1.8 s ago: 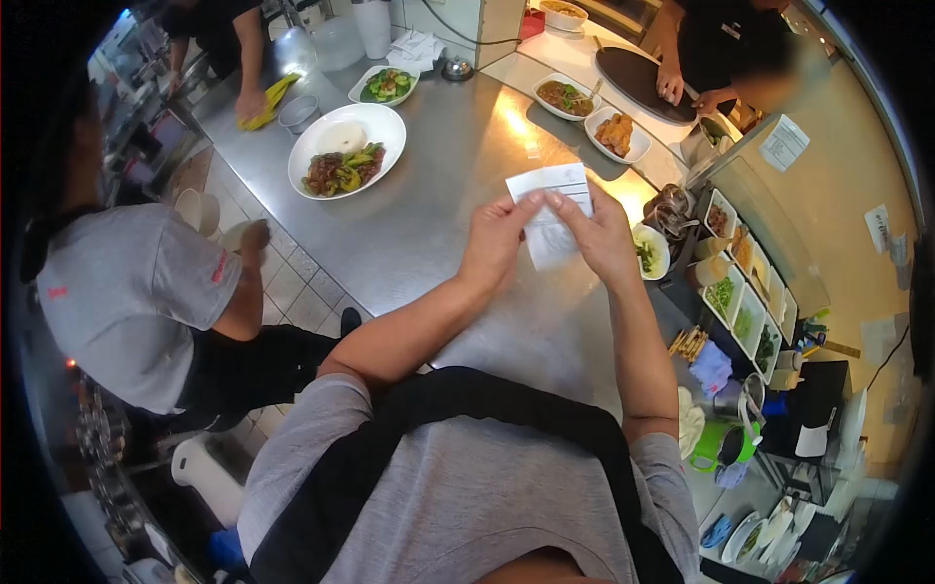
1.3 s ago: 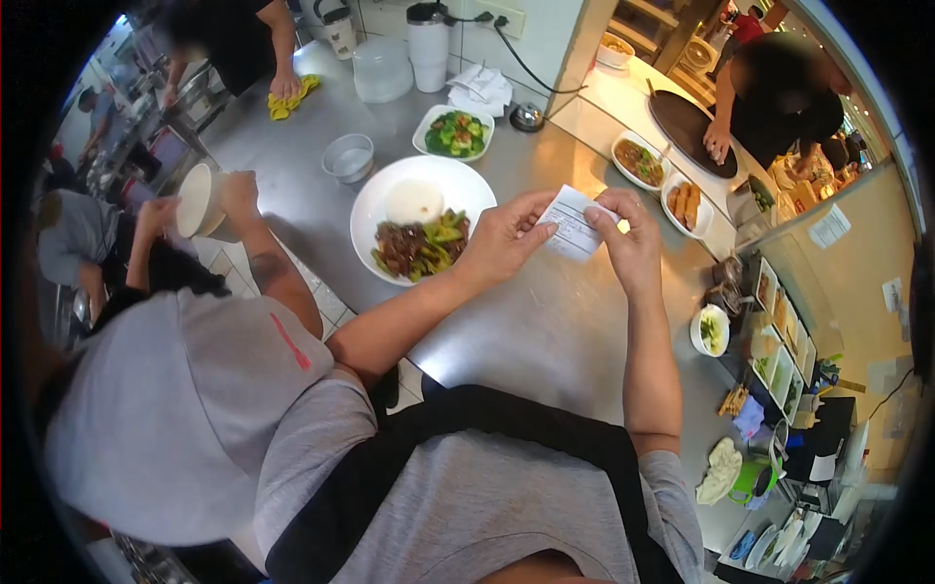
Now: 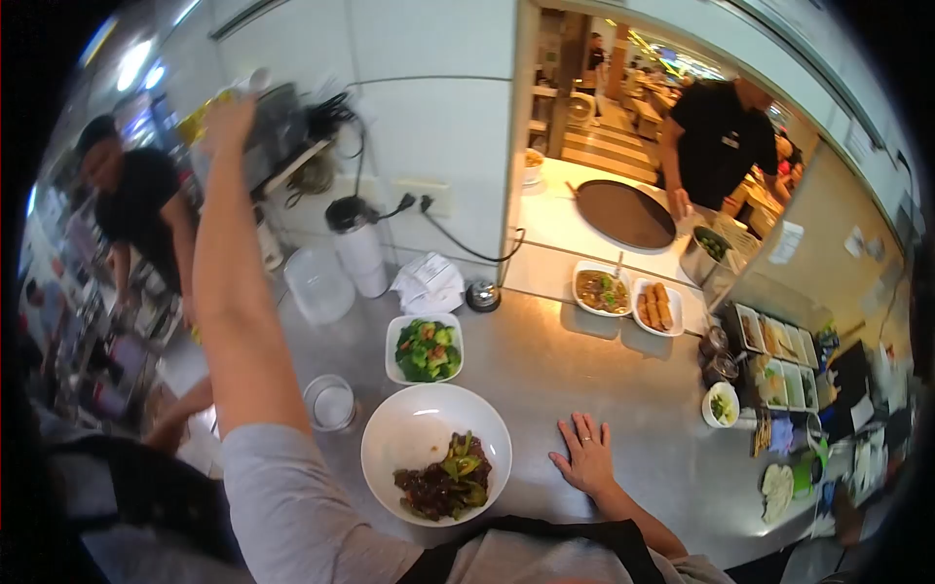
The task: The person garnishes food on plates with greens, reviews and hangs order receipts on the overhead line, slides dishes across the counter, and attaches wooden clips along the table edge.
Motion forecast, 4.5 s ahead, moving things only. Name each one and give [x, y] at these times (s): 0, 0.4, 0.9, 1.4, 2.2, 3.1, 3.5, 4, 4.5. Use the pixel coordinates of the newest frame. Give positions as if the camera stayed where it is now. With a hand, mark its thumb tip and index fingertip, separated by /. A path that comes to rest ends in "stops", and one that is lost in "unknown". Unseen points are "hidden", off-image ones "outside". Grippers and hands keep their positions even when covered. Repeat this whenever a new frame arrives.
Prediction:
white printed order receipt: hidden [267, 115] [433, 454] [660, 547] [800, 511] [813, 495] [813, 522] [833, 491] [847, 302]
white printed order receipt: hidden [241, 79] [439, 407] [699, 500] [805, 495] [821, 478] [825, 507] [844, 474] [853, 290]
white printed order receipt: hidden hidden outside [716, 460] [810, 462] [828, 447] [841, 478] [858, 444] [861, 271]
left hand: [253, 90]/[216, 104] [236, 137]/[225, 108] [447, 405]/[405, 337] [687, 516]/[701, 472] [803, 485]/[807, 479] [819, 465]/[823, 461] [828, 491]/[831, 490] [846, 460]/[849, 458] [852, 281]/[849, 282]
right hand: [553, 456]/[564, 424] [591, 359]/[596, 339] outside [720, 468]/[719, 449] [830, 397]/[824, 400] [847, 416]/[847, 417] [853, 474]/[855, 468] [865, 440]/[864, 431] [872, 262]/[870, 260]

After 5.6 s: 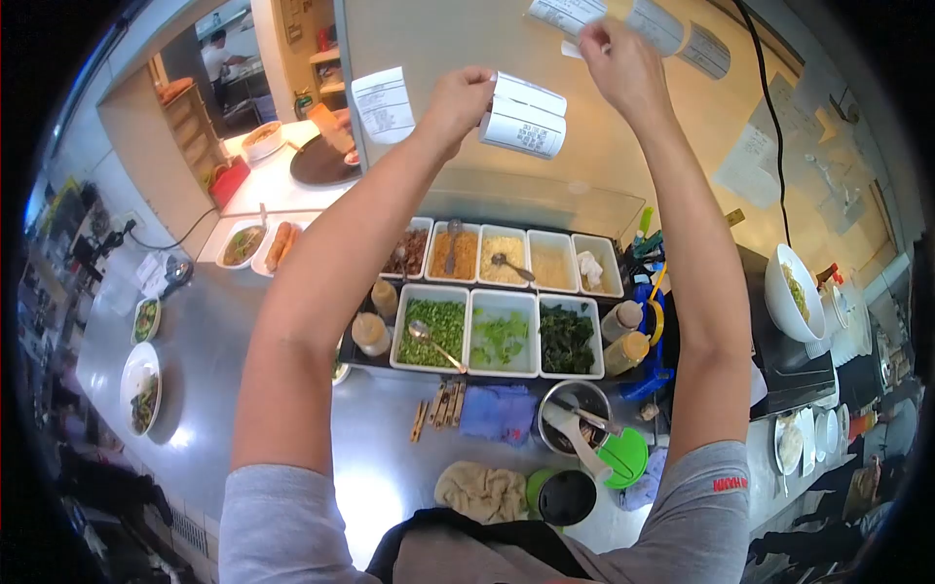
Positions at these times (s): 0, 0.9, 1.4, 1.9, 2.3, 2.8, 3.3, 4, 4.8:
white printed order receipt: [522, 133] [459, 297] [486, 441] [507, 488] [474, 472] [496, 458] [497, 530] [483, 461] [490, 473]
white printed order receipt: [529, 99] [401, 253] [400, 451] [424, 497] [409, 495] [459, 513] [415, 457] [475, 505] [473, 514]
left hand: [492, 83]/[504, 86] [354, 246]/[360, 231] [412, 388]/[461, 370] [425, 455]/[463, 437] [407, 469]/[420, 446] [437, 524]/[450, 459] [403, 482]/[411, 453] [455, 496]/[490, 487] [452, 499]/[499, 486]
right hand: [580, 45]/[592, 40] [457, 299]/[455, 266] [460, 448]/[458, 403] [471, 484]/[497, 461] [539, 486]/[550, 467] [530, 430]/[529, 412] [504, 513]/[499, 500] [659, 347]/[654, 351] [665, 381]/[665, 387]

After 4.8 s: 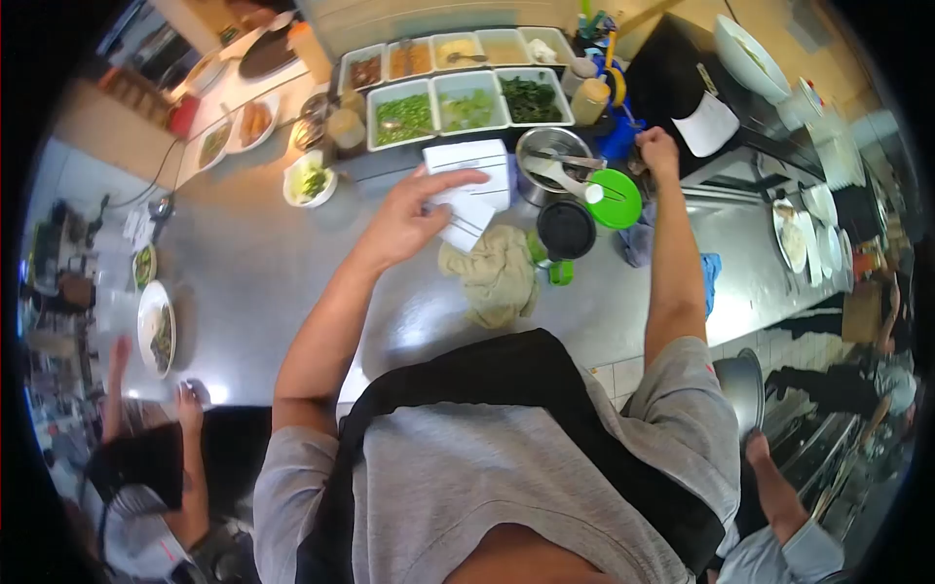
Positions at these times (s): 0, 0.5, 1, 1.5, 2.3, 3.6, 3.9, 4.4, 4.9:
white printed order receipt: [469, 169] [442, 186] [474, 185] [482, 201] [380, 76] [280, 12] outside outside outside
white printed order receipt: [465, 222] [435, 240] [458, 239] [459, 253] [367, 183] [338, 90] [333, 125] [304, 277] [300, 312]
left hand: [441, 212]/[480, 181] [415, 226]/[459, 187] [438, 226]/[487, 190] [443, 239]/[499, 210] [350, 157]/[396, 124] [277, 58]/[282, 52] [296, 65]/[285, 47] [277, 236]/[272, 222] [263, 275]/[258, 265]
right hand: [640, 134]/[642, 141] [638, 131]/[636, 135] [633, 133]/[637, 139] [542, 187]/[551, 176] [419, 41]/[432, 22] outside outside unknown

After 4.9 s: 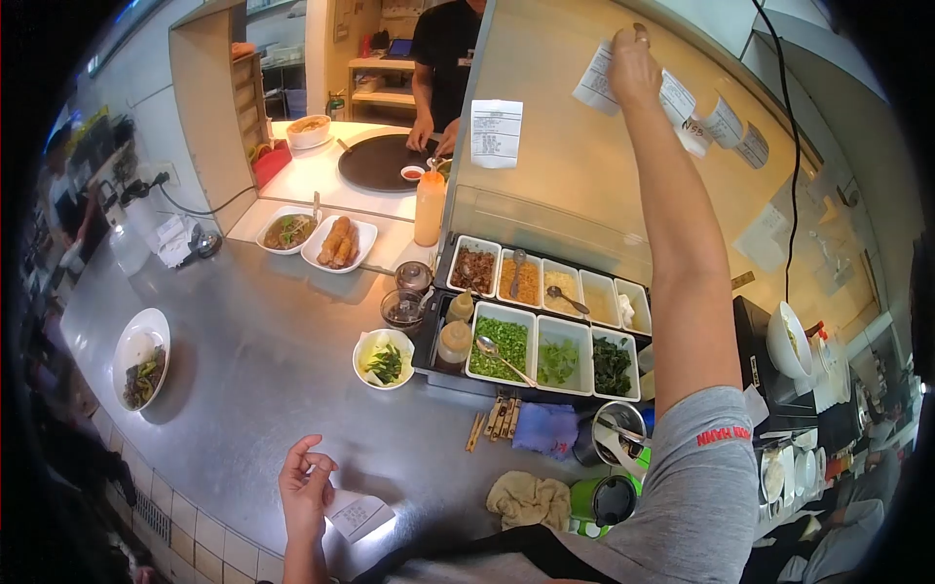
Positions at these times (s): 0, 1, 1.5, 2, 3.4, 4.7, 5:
white printed order receipt: [599, 80] [614, 103] [614, 103] [614, 103] hidden hidden hidden
white printed order receipt: [358, 514] outside outside outside [122, 536] hidden [41, 264]
left hand: [326, 459]/[318, 439] outside/[181, 577] unknown
right hand: [622, 56]/[621, 44] outside outside outside [125, 547]/[129, 544] unknown

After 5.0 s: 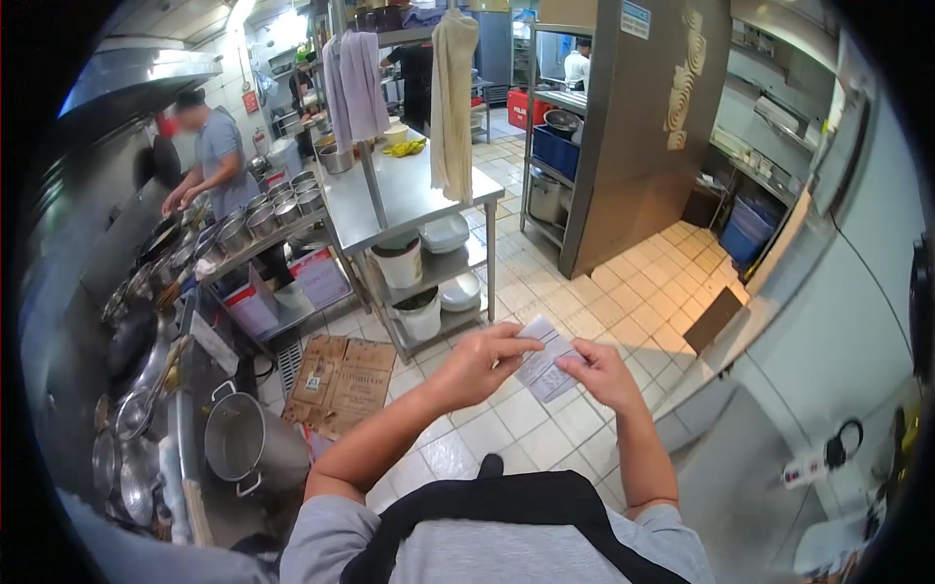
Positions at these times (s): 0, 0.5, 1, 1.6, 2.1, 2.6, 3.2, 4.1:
white printed order receipt: [546, 359] [467, 199] [473, 76] hidden hidden hidden hidden hidden
left hand: [516, 367]/[537, 352] [446, 202]/[448, 190] [465, 144]/[455, 135] [463, 136]/[458, 134] [520, 265]/[510, 272] [589, 410]/[590, 426] [691, 537]/[701, 532] unknown
right hand: [558, 366]/[557, 362] [474, 192]/[474, 192] [476, 73]/[473, 78] [418, 47]/[414, 50] [386, 181]/[384, 191] [381, 364]/[391, 366] outside unknown

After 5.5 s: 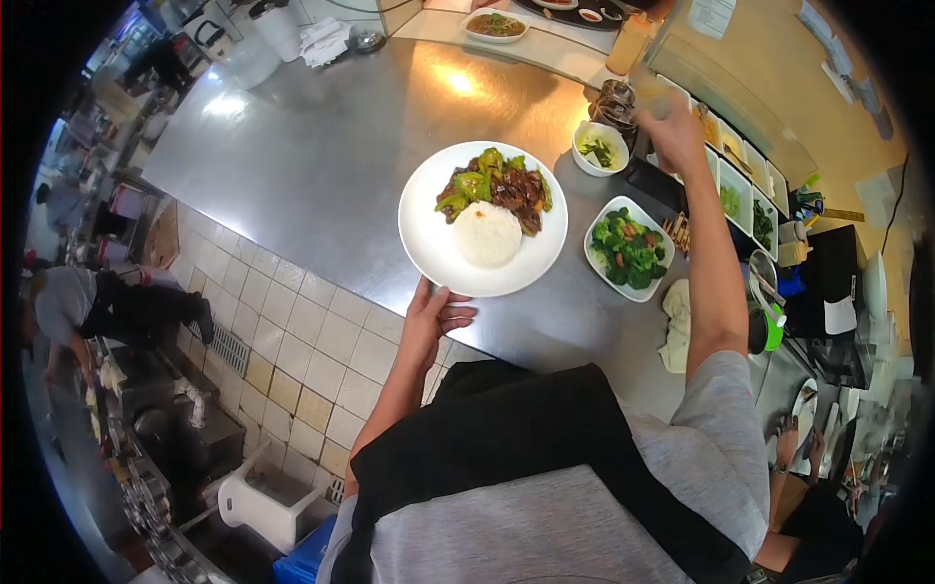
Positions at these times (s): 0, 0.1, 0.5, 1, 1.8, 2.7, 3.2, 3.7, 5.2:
white plate of rice, beef and peppers: [484, 219] [477, 218] [477, 218] [477, 218] [459, 250] [445, 310] [446, 308] [447, 303] [382, 183]
beige wiping cloth: [676, 324] [676, 324] [676, 324] [676, 324] [686, 328] [578, 302] [566, 299] [573, 313] [673, 338]
tan seasoning shaker bottle: [653, 96] [608, 125] [592, 178] [680, 125] [673, 137] stops
left hand: [445, 287]/[446, 273] [424, 313]/[424, 294] [362, 394]/[363, 382] [408, 343]/[407, 329] [429, 318]/[422, 297] [424, 382]/[415, 356] [425, 383]/[413, 356] [419, 376]/[410, 352] [369, 244]/[360, 231]
right hand: [637, 114]/[654, 100] [612, 150]/[620, 127] [571, 205]/[570, 172] [661, 123]/[689, 114] [681, 358]/[686, 355] [525, 257]/[539, 246] [527, 225]/[531, 216] [547, 272]/[547, 265] [652, 355]/[658, 335]

